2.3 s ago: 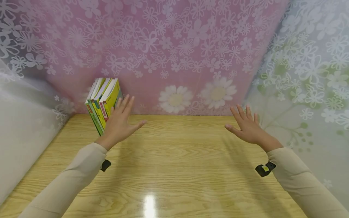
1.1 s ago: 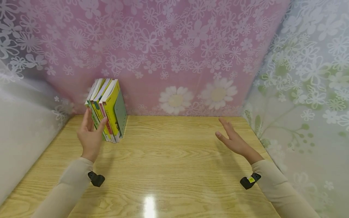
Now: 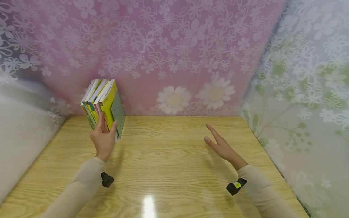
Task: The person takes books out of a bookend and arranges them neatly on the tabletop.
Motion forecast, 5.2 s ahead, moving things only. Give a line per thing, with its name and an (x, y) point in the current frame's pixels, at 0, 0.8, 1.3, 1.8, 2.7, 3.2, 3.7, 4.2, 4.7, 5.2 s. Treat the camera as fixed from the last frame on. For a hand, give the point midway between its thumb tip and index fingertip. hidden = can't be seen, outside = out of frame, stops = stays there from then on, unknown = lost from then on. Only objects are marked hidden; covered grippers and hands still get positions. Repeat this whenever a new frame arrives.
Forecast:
yellow folk tales book with two figures on the cover: (111, 110) (111, 110) (111, 112) (110, 114) (108, 122) (112, 138) (145, 148) (168, 150) stops
left hand: (113, 116) (117, 115) (116, 119) (115, 123) (113, 132) (113, 143) (138, 148) (156, 145) (159, 144) (157, 141)
right hand: (209, 131) (207, 135) (205, 136) (202, 137) (202, 137) (197, 138) (193, 140) (188, 145) (188, 149) (187, 148)

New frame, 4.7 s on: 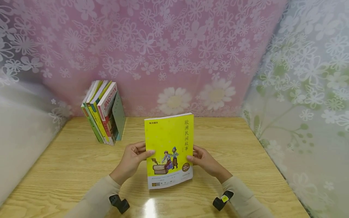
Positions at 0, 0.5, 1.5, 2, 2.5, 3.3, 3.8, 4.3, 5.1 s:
yellow folk tales book with two figures on the cover: (170, 151) (169, 149) (173, 134) (172, 137) (171, 140) stops
left hand: (160, 145) (157, 142) (138, 133) (127, 127) (124, 124) (119, 122) (110, 117) (110, 117) (113, 121)
right hand: (188, 150) (188, 149) (190, 135) (187, 136) (186, 139) (187, 145) (188, 145) (190, 146) (192, 146)

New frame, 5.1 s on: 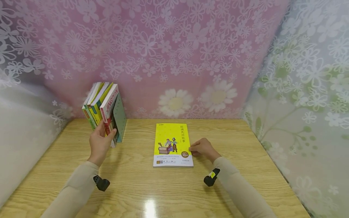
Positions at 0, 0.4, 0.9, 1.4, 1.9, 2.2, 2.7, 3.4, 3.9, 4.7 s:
white and red JINGDIAN book: (111, 113) (111, 113) (111, 114) (111, 114) (111, 115) (110, 119) (110, 121) (108, 124) (102, 137) (107, 154)
left hand: (114, 123) (113, 123) (114, 123) (116, 124) (116, 126) (115, 131) (116, 132) (114, 132) (104, 147) (106, 161)
right hand: (193, 148) (195, 146) (197, 142) (198, 142) (197, 143) (197, 144) (195, 143) (193, 144) (190, 145) (180, 146)

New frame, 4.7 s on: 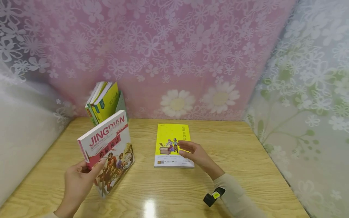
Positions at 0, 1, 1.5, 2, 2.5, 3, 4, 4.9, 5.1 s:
white and red JINGDIAN book: (110, 153) (152, 155) (157, 154) (159, 155) (157, 152) (166, 142) (178, 134) (175, 142) (175, 142)
left hand: (108, 159) (145, 159) (149, 156) (150, 151) (145, 147) (119, 130) (106, 121) stops
right hand: (182, 147) (173, 151) (176, 157) (179, 156) (177, 155) (185, 146) (194, 139) (190, 147) (189, 147)

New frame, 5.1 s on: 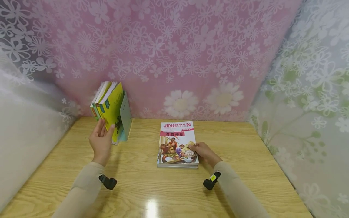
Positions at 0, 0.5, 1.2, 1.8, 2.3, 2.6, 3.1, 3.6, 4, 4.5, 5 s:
left hand: (112, 121) (112, 121) (112, 121) (112, 121) (113, 121) (114, 122) (118, 122) (121, 123) stops
right hand: (193, 147) (196, 149) (197, 151) (197, 151) (205, 145) (207, 142) (204, 139) (200, 140) (199, 141) (195, 141) (190, 140)

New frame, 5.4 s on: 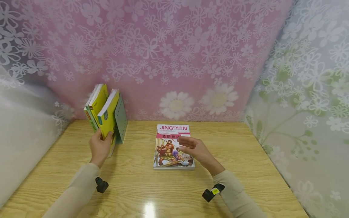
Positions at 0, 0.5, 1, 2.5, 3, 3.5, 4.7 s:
yellow book with a horse cartoon on the cover: (110, 121) (106, 127) (105, 133) (113, 148) (132, 153) (145, 154) (161, 152)
left hand: (115, 130) (112, 134) (109, 140) (112, 153) (127, 154) (139, 153) (151, 143)
right hand: (182, 142) (180, 143) (178, 144) (174, 146) (171, 146) (172, 148) (181, 149)

